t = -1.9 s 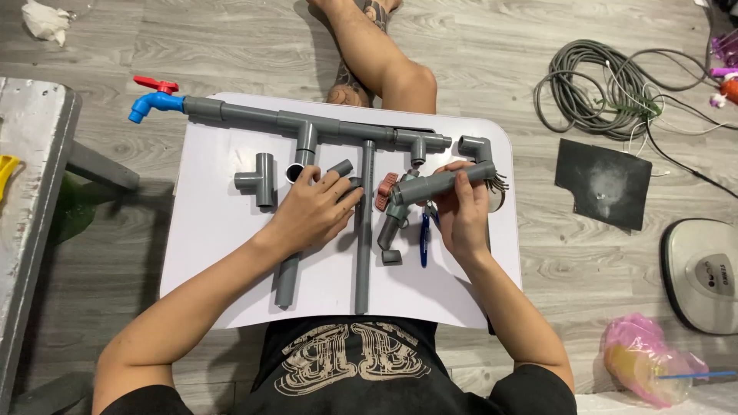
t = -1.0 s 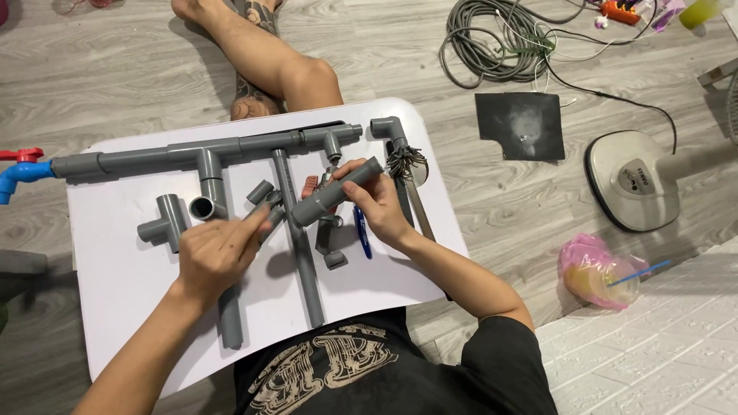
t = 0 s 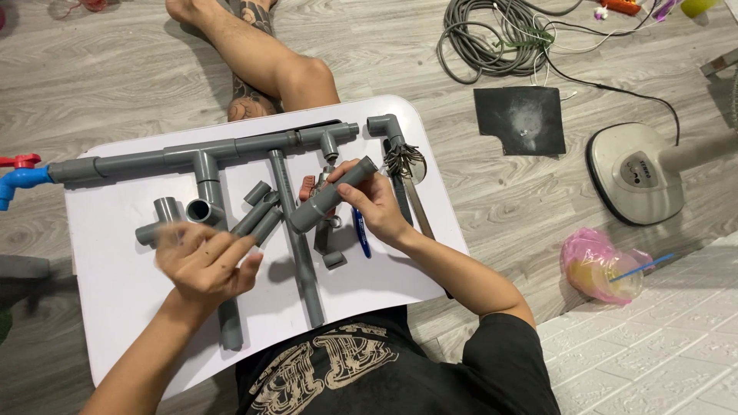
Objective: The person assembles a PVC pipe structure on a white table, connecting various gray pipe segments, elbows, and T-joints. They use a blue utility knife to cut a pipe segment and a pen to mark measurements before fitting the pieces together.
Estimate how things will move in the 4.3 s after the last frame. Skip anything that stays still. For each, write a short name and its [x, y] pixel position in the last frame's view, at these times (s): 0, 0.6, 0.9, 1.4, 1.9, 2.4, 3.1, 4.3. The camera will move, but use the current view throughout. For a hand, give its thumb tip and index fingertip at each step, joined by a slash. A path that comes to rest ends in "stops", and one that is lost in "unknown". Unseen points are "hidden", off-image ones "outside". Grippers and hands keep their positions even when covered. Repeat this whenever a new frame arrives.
stepped gray PVC pipe with coupling: [331, 194] [323, 203] [312, 216] [308, 211] [305, 215] [299, 217] [288, 219] [280, 220]
left hand: [259, 253]/[249, 242] [271, 244]/[272, 214] [281, 236]/[277, 210] [269, 225]/[264, 205] [265, 232]/[259, 213] [257, 240]/[256, 228] [254, 250]/[246, 226] [244, 243]/[241, 228]
right hand: [341, 184]/[330, 178] [332, 197]/[322, 189] [317, 224]/[306, 207] [330, 216]/[320, 204] [331, 222]/[324, 211] [330, 204]/[315, 195] [318, 212]/[302, 201] [327, 191]/[310, 197]

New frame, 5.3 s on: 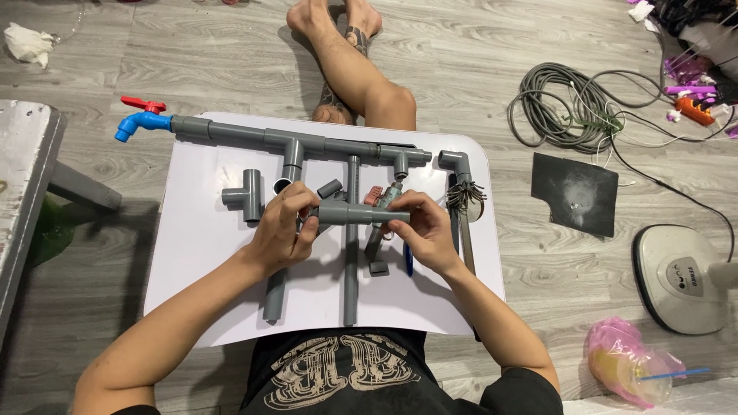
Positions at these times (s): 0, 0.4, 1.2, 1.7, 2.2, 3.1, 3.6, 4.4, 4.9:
stepped gray PVC pipe with coupling: [357, 214] [356, 213] [358, 207] [356, 207] [359, 205] [371, 203] [364, 212] [348, 212] [286, 165]
left hand: [313, 217]/[319, 203] [310, 217]/[314, 205] [319, 213]/[320, 202] [314, 210]/[317, 201] [315, 209]/[318, 199] [326, 210]/[331, 194] [349, 221]/[352, 200] [346, 225]/[348, 200] [285, 196]/[287, 166]
right hand: [388, 219]/[390, 203] [398, 211]/[381, 193] [409, 202]/[391, 187] [391, 224]/[390, 201] [399, 213]/[395, 198] [407, 213]/[415, 193] [396, 261]/[401, 190] [395, 273]/[391, 211] [404, 257]/[390, 208]

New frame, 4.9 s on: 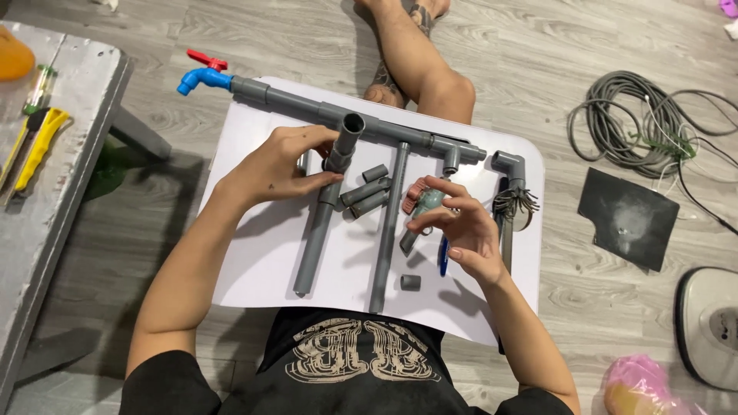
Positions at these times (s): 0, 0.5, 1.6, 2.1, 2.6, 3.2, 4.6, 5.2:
stepped gray PVC pipe with coupling: [345, 143] [330, 145] stops
left hand: [338, 174]/[347, 145] [335, 174]/[339, 142] [334, 181]/[335, 150] [331, 182]/[338, 146] [334, 182]/[337, 154] stops
right hand: [449, 256]/[444, 203] [423, 274]/[416, 256] [400, 289]/[395, 280] [405, 266]/[397, 264] [404, 250]/[395, 252] [411, 248]/[398, 249] [400, 253]/[389, 247] [404, 250]/[393, 235]

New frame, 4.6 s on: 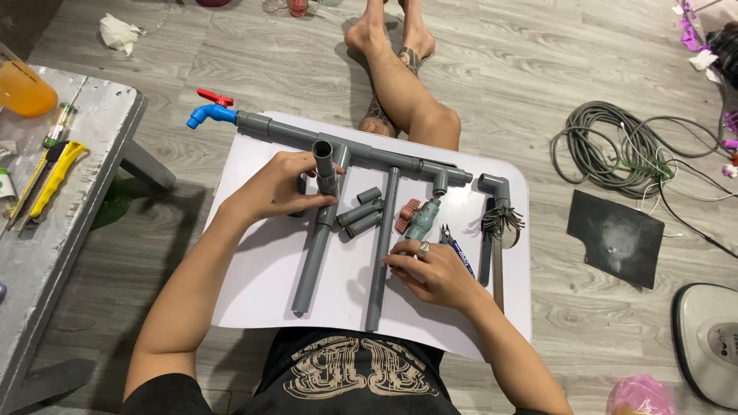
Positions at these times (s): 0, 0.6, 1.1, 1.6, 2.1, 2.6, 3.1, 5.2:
right hand: [397, 266]/[386, 260] [400, 262]/[389, 248] [396, 268]/[389, 262] [400, 255]/[394, 247] [395, 261]/[392, 253] stops

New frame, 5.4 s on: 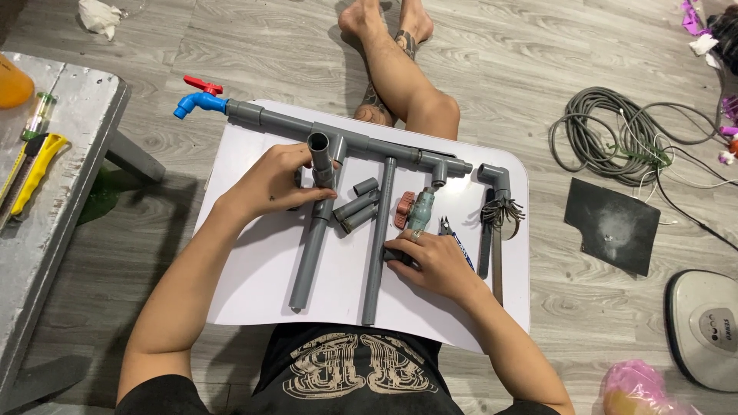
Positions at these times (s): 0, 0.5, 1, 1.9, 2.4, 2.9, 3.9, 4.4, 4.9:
left hand: [331, 194]/[327, 173] [331, 195]/[325, 175] [330, 190]/[334, 161] [330, 194]/[331, 175] [329, 197]/[331, 176] [326, 195]/[329, 171] [335, 208]/[321, 175] [287, 167]/[286, 173] [364, 225]/[381, 225]
right hand: [392, 261]/[390, 248] [391, 260]/[389, 247] [391, 263]/[387, 249] [390, 261]/[387, 247] [390, 261]/[387, 247] [390, 261]/[387, 247] [391, 258]/[387, 246] [396, 253]/[389, 245] [402, 244]/[395, 231]

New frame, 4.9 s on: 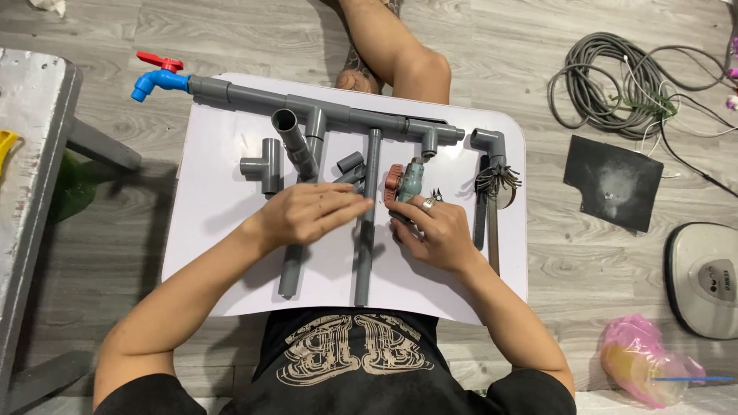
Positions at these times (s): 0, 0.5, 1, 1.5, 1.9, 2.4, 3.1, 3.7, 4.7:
short gray PVC pipe: [359, 188] hidden hidden hidden hidden [365, 190] [354, 211] [357, 215] [349, 207]
left hand: [352, 204]/[371, 202] [357, 184]/[368, 172] [355, 194]/[365, 170] [353, 196]/[362, 174] [351, 202]/[355, 180] [344, 197]/[353, 183] [337, 187]/[358, 168] [356, 211]/[340, 189] [347, 205]/[330, 188]

